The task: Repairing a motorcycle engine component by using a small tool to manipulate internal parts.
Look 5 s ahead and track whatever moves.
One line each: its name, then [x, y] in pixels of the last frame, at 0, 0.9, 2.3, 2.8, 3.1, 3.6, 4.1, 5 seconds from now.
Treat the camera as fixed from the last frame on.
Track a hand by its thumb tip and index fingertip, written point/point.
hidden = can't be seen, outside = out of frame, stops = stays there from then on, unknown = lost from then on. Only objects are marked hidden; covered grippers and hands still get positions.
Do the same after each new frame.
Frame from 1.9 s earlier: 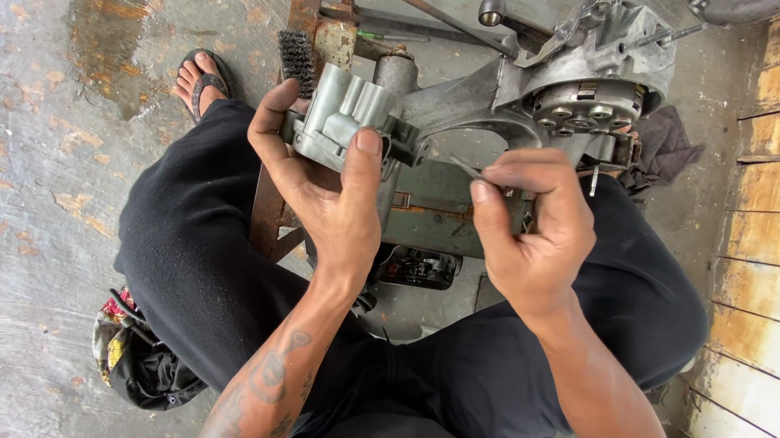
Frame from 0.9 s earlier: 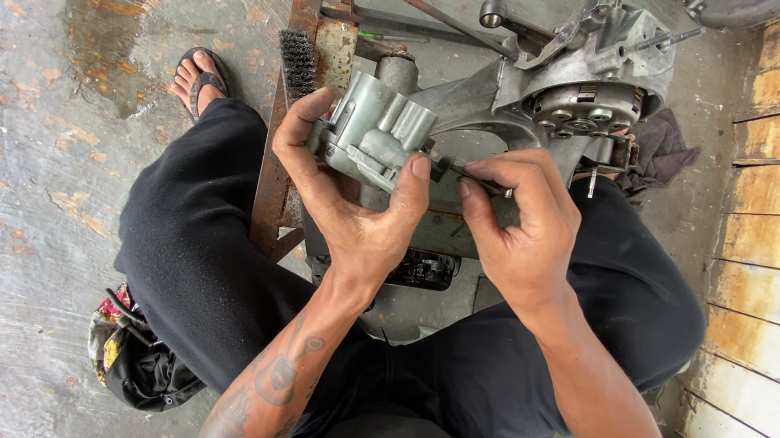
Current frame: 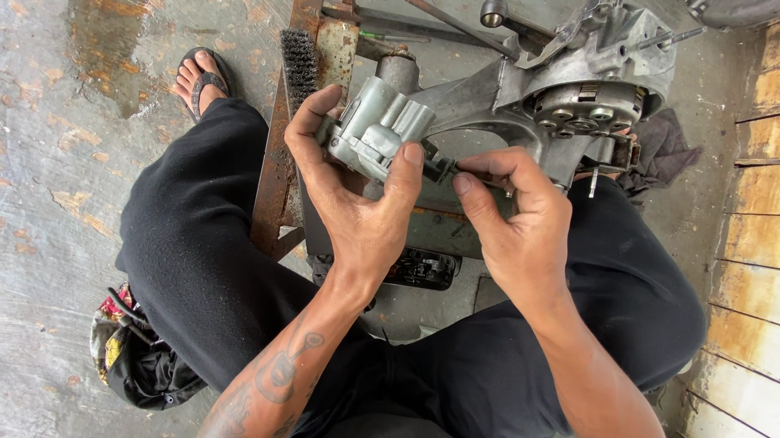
gray metal carburetor body: [384, 134] [386, 138] [402, 147] [442, 141] [463, 151] [446, 167] [424, 165] [409, 159]
thin gray scraping tool: [468, 175] [459, 175] [467, 175] [484, 175] [495, 174] [515, 174] [507, 159] [463, 193]
left hand: [406, 149]/[337, 98] [423, 164]/[336, 104] [385, 129]/[354, 128] [411, 129]/[405, 112] [448, 156]/[440, 124] [437, 154]/[401, 144] [403, 120]/[411, 134] [383, 114]/[388, 132]
right hand: [462, 177]/[464, 168] [454, 186]/[463, 173] [468, 181]/[476, 179] [519, 169]/[528, 167] [545, 171]/[558, 171] [518, 174]/[526, 171] [510, 158]/[514, 157] [471, 190]/[476, 190]

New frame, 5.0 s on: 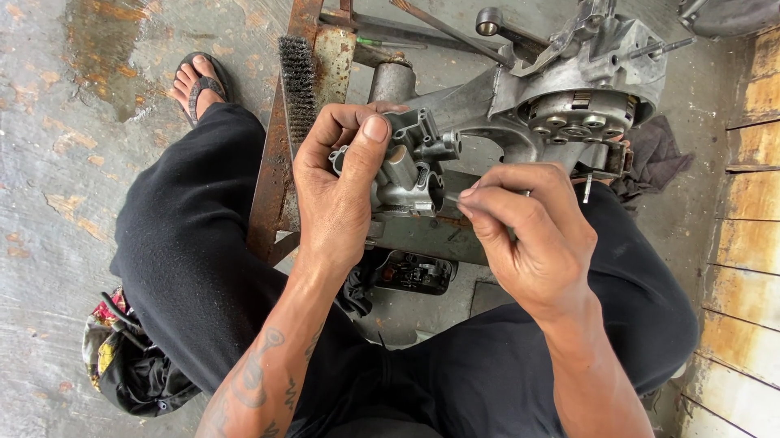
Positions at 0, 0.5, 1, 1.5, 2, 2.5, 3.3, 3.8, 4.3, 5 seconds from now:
gray metal carburetor body: [405, 165] [406, 169] [393, 159] [398, 168] [400, 174] [379, 163] [394, 192] [395, 188] [399, 190] [387, 165]
thin gray scraping tool: [458, 200] [457, 199] [462, 204] [467, 209] [446, 224] [618, 195] [497, 233] [480, 243] [437, 243] [480, 226]
left hand: [380, 121]/[384, 138] [387, 127]/[382, 147] [370, 116]/[373, 132] [373, 131]/[371, 139] [374, 140]/[376, 145] [346, 128]/[350, 135] [347, 146]/[372, 150] [346, 141]/[367, 149] [361, 144]/[373, 155] [345, 121]/[346, 149]
right hand: [466, 196]/[471, 197] [469, 197]/[474, 191] [543, 146]/[528, 159] [490, 209]/[487, 212] [445, 230]/[436, 229] [608, 177]/[625, 189] [524, 248]/[523, 245] [509, 258]/[510, 251] [447, 250]/[454, 236] [515, 212]/[515, 228]

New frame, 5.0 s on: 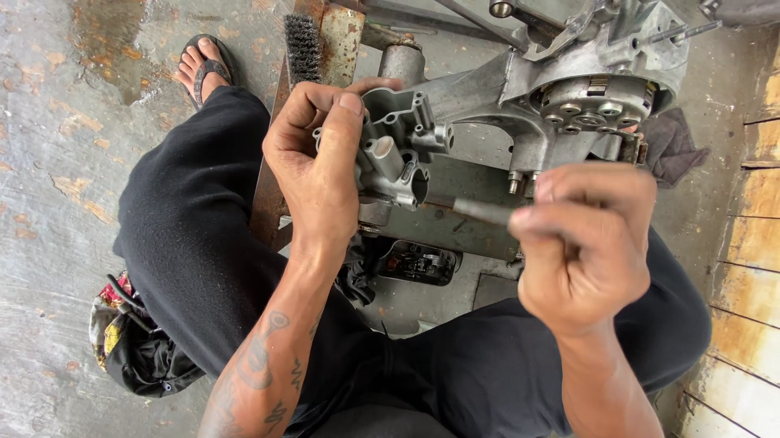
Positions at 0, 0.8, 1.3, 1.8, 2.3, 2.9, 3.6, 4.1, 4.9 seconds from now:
gray metal carburetor body: [395, 147] [398, 150] [390, 150] [368, 148] [368, 172] [418, 167] [425, 168] [434, 189] [428, 191]
thin gray scraping tool: [490, 213] [475, 201] [444, 201] [575, 142] [464, 256] [482, 229] [502, 196] [482, 212] [468, 219]
left hand: [353, 100]/[352, 130] [360, 99]/[362, 133] [352, 98]/[354, 135] [314, 101]/[324, 123] [309, 121]/[341, 135] [372, 122]/[387, 134] [374, 82]/[414, 129] [383, 93]/[425, 151] [386, 95]/[416, 149]
right hand: [527, 200]/[526, 216] [498, 191]/[502, 191] [464, 206]/[462, 206] [593, 156]/[594, 145] [500, 266]/[501, 270] [450, 213]/[428, 223] [537, 202]/[541, 197] [507, 208]/[513, 203] [496, 213]/[500, 207]

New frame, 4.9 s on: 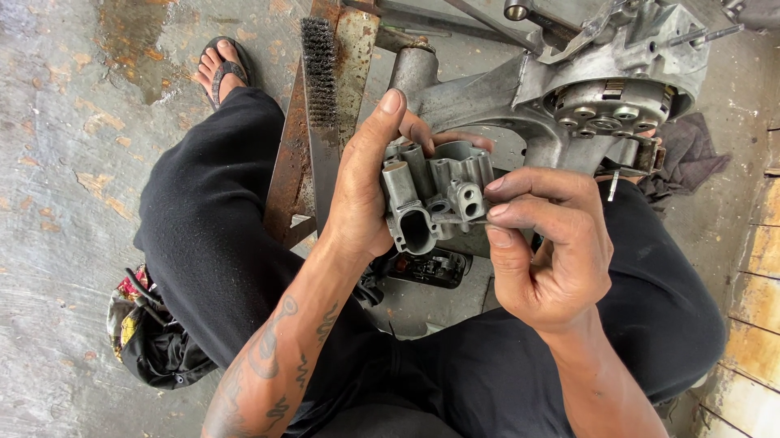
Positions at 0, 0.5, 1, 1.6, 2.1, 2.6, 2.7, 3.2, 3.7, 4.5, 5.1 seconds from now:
gray metal carburetor body: [435, 193] [433, 189] [430, 187] [413, 157] [394, 146] [401, 141] [383, 137] [381, 163] [406, 160] [390, 145] [390, 136]
thin gray scraping tool: [475, 221] [467, 212] [467, 210] [437, 216] [454, 194] [449, 174] [452, 182] [469, 230] [433, 215] [444, 180] [474, 172]
left hand: [395, 98]/[424, 151] [394, 93]/[427, 148] [390, 94]/[423, 145] [360, 91]/[379, 133] [342, 85]/[357, 133] [355, 89]/[356, 139] [328, 80]/[345, 125] [307, 93]/[353, 134] [340, 95]/[364, 148] [335, 89]/[352, 144] [331, 86]/[416, 101]
right hand: [503, 216]/[508, 211] [499, 214]/[503, 205] [500, 216]/[505, 207] [444, 221]/[435, 219] [482, 203]/[481, 200] [476, 168]/[467, 167] [543, 142]/[541, 145] [500, 243]/[501, 238] [451, 214]/[431, 217] [480, 169]/[463, 173] [502, 179]/[506, 179]

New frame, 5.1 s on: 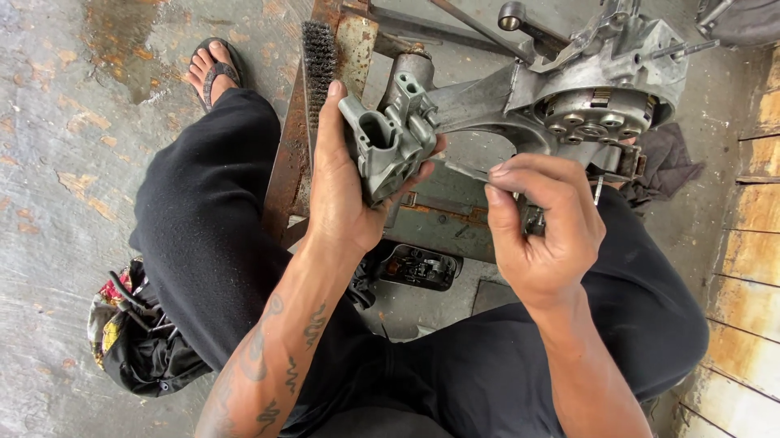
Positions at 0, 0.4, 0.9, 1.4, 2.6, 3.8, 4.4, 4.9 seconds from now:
thin gray scraping tool: [473, 173] [405, 189] [410, 191] [398, 199] [410, 187] [410, 182] [444, 180] [435, 174]
left hand: [334, 88]/[415, 105] [337, 105]/[402, 115] [330, 100]/[402, 116] [327, 111]/[393, 109] [328, 116]/[407, 118] [326, 122]/[401, 125] [325, 107]/[403, 112] [345, 114]/[403, 117]
right hand: [499, 179]/[503, 180] [422, 196]/[417, 192] [428, 196]/[425, 190] [413, 206]/[412, 201] [420, 184]/[420, 181] [414, 185]/[416, 194] [442, 180]/[440, 177] [443, 176]/[442, 170]

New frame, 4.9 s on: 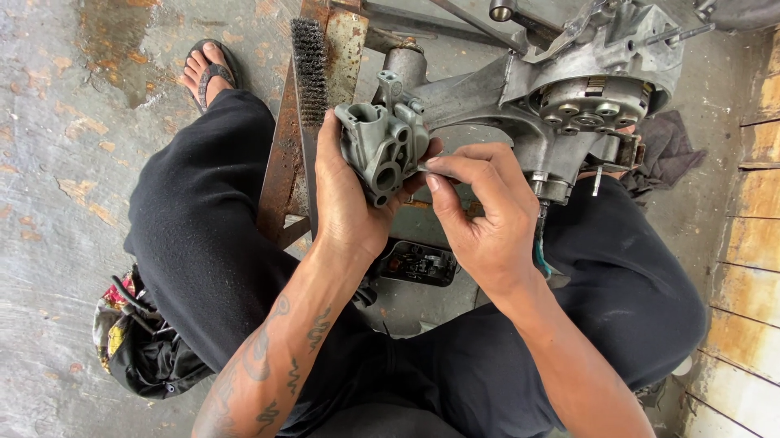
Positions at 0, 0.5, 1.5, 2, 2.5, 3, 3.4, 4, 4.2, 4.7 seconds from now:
gray metal carburetor body: [383, 140] [384, 142] [392, 146] [407, 143] [387, 134] [395, 147] [405, 150] stops
thin gray scraping tool: [427, 169] [430, 170] [426, 169] [482, 144] [547, 115] [417, 169] [438, 150] [468, 122] [452, 148] [436, 157]
left hand: [335, 111]/[395, 112] [335, 119]/[400, 117] [342, 122]/[390, 126] [345, 126]/[373, 137] [322, 102]/[381, 126] [349, 124]/[388, 130] [361, 121]/[398, 135] [359, 121]/[415, 132] [366, 122]/[413, 136] [357, 119]/[404, 142]
right hand: [435, 171]/[434, 165] [438, 172]/[446, 160] [427, 173]/[438, 173] [431, 175]/[429, 192] [562, 123]/[539, 129] [431, 171]/[433, 159] [441, 160]/[455, 161] [486, 132]/[503, 147] [460, 159]/[470, 164] [443, 166]/[449, 160]

